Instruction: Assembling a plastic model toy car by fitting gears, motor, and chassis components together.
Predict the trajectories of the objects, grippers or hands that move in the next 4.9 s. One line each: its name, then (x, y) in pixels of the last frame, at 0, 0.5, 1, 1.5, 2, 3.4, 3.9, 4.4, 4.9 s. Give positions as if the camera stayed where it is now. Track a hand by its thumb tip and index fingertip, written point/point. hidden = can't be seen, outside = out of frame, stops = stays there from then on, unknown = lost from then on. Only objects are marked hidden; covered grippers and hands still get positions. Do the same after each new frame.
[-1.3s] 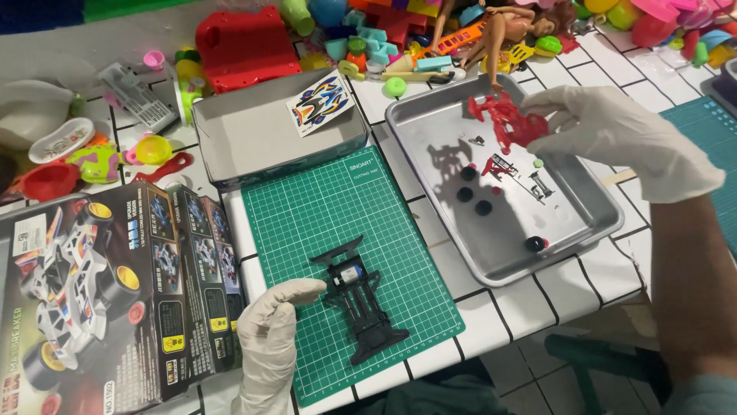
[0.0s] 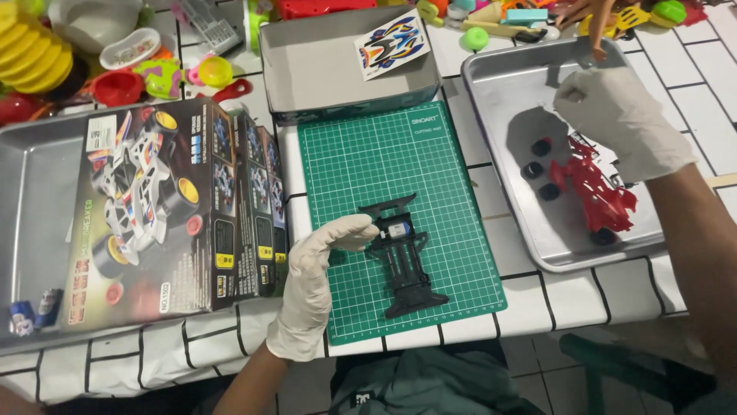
black toy car chassis with motor: (402, 257) (399, 245) (401, 246) (402, 248) (403, 248) (400, 244) stops
left hand: (305, 264)/(365, 222) (409, 281)/(395, 252) (401, 264)/(396, 273) (401, 270)/(382, 284) (402, 270)/(386, 283) (399, 264)/(386, 283) (396, 267)/(379, 284) (396, 267)/(378, 283) (393, 267)/(372, 283)
right hand: (572, 103)/(562, 109) (441, 266)/(442, 256) (438, 268)/(436, 252) (443, 276)/(429, 260) (434, 282)/(424, 267) (440, 280)/(423, 256) (436, 284)/(421, 262) (440, 283)/(426, 267) (441, 280)/(424, 265)

